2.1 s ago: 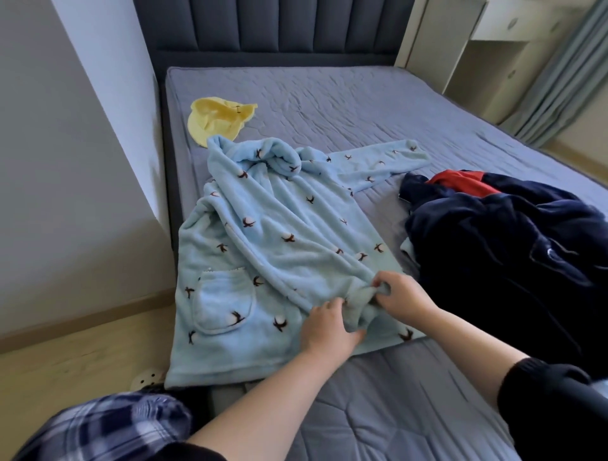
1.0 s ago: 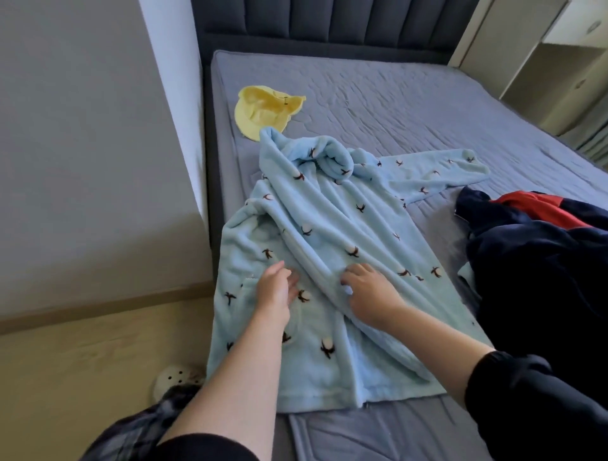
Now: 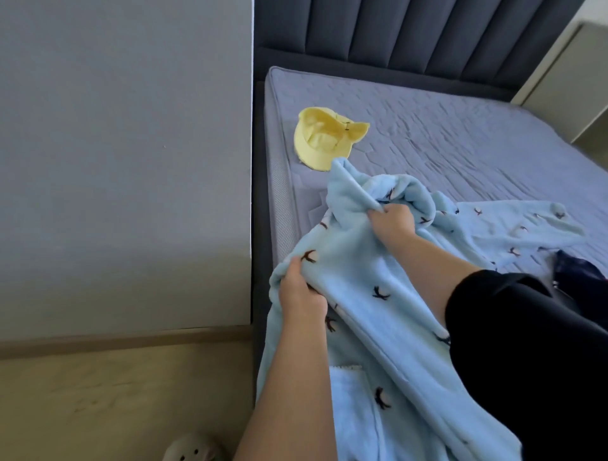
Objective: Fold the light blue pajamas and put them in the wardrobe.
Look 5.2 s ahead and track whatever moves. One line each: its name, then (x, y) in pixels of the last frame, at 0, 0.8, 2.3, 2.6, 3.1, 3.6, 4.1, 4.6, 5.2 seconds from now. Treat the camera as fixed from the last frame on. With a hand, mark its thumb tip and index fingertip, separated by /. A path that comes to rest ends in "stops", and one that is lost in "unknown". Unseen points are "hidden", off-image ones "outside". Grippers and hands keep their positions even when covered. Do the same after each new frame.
light blue fleece pajama top: (404, 309) (398, 315) (399, 305) (402, 310) (398, 310) (401, 316) (421, 335) (443, 365) (439, 369)
left hand: (303, 252)/(311, 257) (311, 256)/(303, 262) (344, 272)/(338, 247) (299, 284)/(309, 273) (292, 244)/(295, 248) (260, 324)/(263, 322) (272, 391)/(274, 405) outside (371, 456)/(364, 394)
right hand: (369, 209)/(371, 221) (357, 216)/(372, 229) (363, 245)/(370, 260) (379, 245)/(393, 258) (346, 223)/(356, 227) (320, 307)/(319, 277) (335, 392)/(337, 348) outside outside

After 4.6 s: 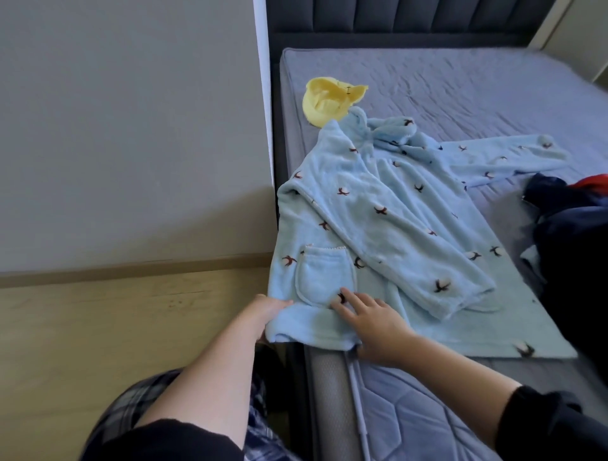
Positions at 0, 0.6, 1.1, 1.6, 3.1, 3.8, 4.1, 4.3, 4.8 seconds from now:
light blue fleece pajama top: (394, 228) (395, 235) (390, 227) (379, 225) (382, 232) (390, 225) (386, 229) stops
left hand: (294, 301)/(282, 307) (350, 284)/(347, 255) (406, 244)/(402, 217) (427, 220)/(418, 194) (424, 234)/(415, 208) (371, 212)/(375, 209) (354, 233)/(363, 224) (353, 224)/(363, 208) (344, 237)/(353, 233)
right hand: (355, 344)/(333, 299) (412, 290)/(417, 302) (430, 278)/(439, 280) (430, 224)/(435, 230) (520, 133)/(523, 135) (441, 239)/(432, 235) (438, 220)/(439, 227) (436, 205)/(429, 209) (422, 256)/(421, 252)

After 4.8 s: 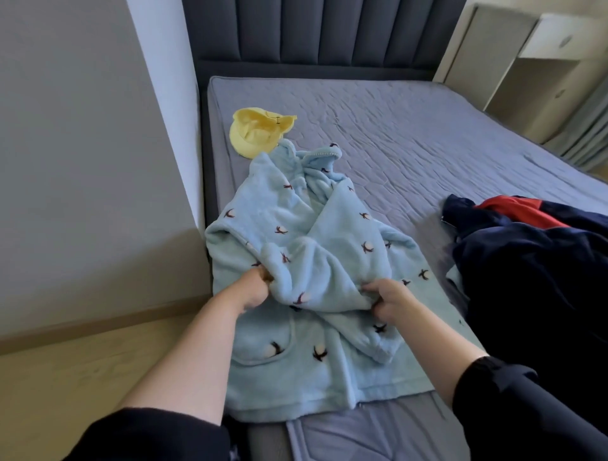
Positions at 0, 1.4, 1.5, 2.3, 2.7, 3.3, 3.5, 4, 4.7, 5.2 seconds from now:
light blue fleece pajama top: (318, 266) (316, 276) (316, 274) (314, 274) (312, 272) (315, 274) (315, 271) (313, 265) (305, 255) (304, 257)
left hand: (276, 281)/(287, 275) (313, 278)/(314, 254) (326, 279)/(324, 255) (328, 269)/(322, 245) (337, 258)/(330, 234) (345, 248)/(339, 226) (333, 236)/(322, 213) (303, 212)/(299, 195) (293, 220)/(285, 201) (294, 221)/(286, 202)
right hand: (357, 291)/(356, 285) (386, 277)/(378, 284) (393, 272)/(389, 282) (390, 206)/(384, 205) (394, 210)/(390, 210) (404, 209)/(407, 221) (396, 205)/(408, 205) (384, 198)/(383, 203) (335, 164)/(343, 174) (325, 160)/(340, 150)

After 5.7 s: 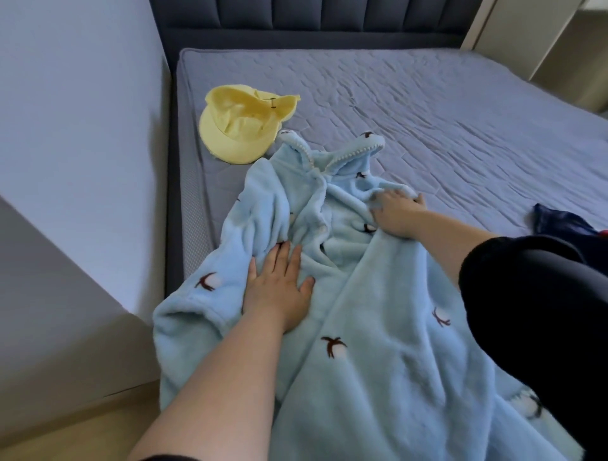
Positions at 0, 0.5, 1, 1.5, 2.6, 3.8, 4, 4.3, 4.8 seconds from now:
light blue fleece pajama top: (328, 328) (329, 328) (336, 320) (395, 401) outside (392, 452) (393, 451) (378, 418) (371, 407)
left hand: (307, 270)/(294, 238) (308, 271)/(294, 239) (302, 265)/(297, 235) (297, 248)/(298, 256) outside/(338, 439) (307, 408)/(297, 391) (248, 376)/(212, 365) (235, 295)/(246, 296) (247, 265)/(237, 279)
right hand: (373, 208)/(376, 199) (362, 180)/(363, 192) (373, 169)/(361, 155) (479, 329)/(485, 350) (468, 435)/(468, 417) (466, 348)/(477, 365) (472, 332)/(496, 283) (315, 335)/(337, 279) (314, 345)/(333, 290)

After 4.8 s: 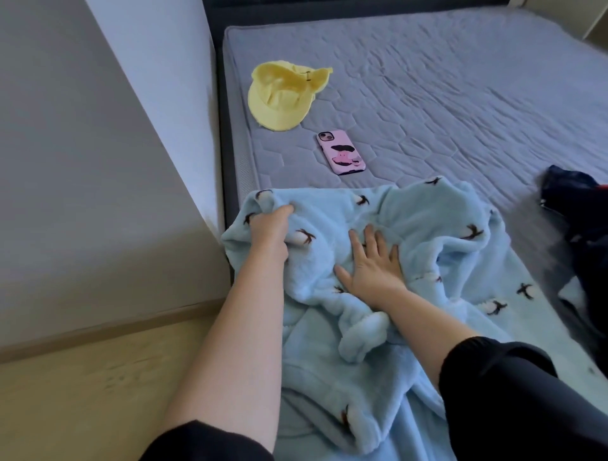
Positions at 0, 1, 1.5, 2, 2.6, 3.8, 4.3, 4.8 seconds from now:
light blue fleece pajama top: (375, 304) (377, 316) (376, 315) (373, 310) (381, 315) (376, 252) (393, 269) (391, 278)
left hand: (289, 201)/(281, 213) (382, 258)/(370, 228) (398, 269)/(380, 231) (395, 271)/(379, 233) (366, 255)/(362, 226) (275, 141)/(279, 124) (283, 290)/(295, 264) (301, 315)/(312, 303)
right hand: (336, 263)/(353, 227) (430, 255)/(430, 233) (484, 191)/(483, 215) (492, 170)/(492, 172) (400, 242)/(401, 225) (424, 129)/(417, 121) (465, 244)/(462, 238) (462, 329)/(453, 309)

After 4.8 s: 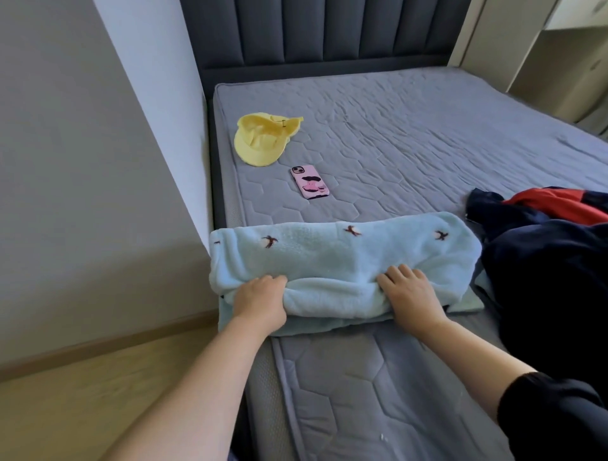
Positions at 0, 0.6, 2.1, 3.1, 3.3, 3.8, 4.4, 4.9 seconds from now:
light blue fleece pajama top: (342, 271) (337, 244) (327, 244) (317, 255) (318, 256) (333, 239) (339, 269) (338, 273)
left hand: (275, 302)/(283, 292) (252, 202)/(250, 165) (301, 193)/(297, 181) (321, 235)/(313, 209) (321, 234)/(312, 210) (317, 259)/(321, 240) (274, 273)/(277, 269) (256, 299)/(221, 298)
right hand: (398, 308)/(389, 292) (396, 179)/(395, 147) (353, 194)/(366, 177) (328, 187)/(317, 166) (327, 189)/(323, 175) (349, 171)/(342, 169) (367, 291)/(352, 271) (430, 293)/(416, 257)

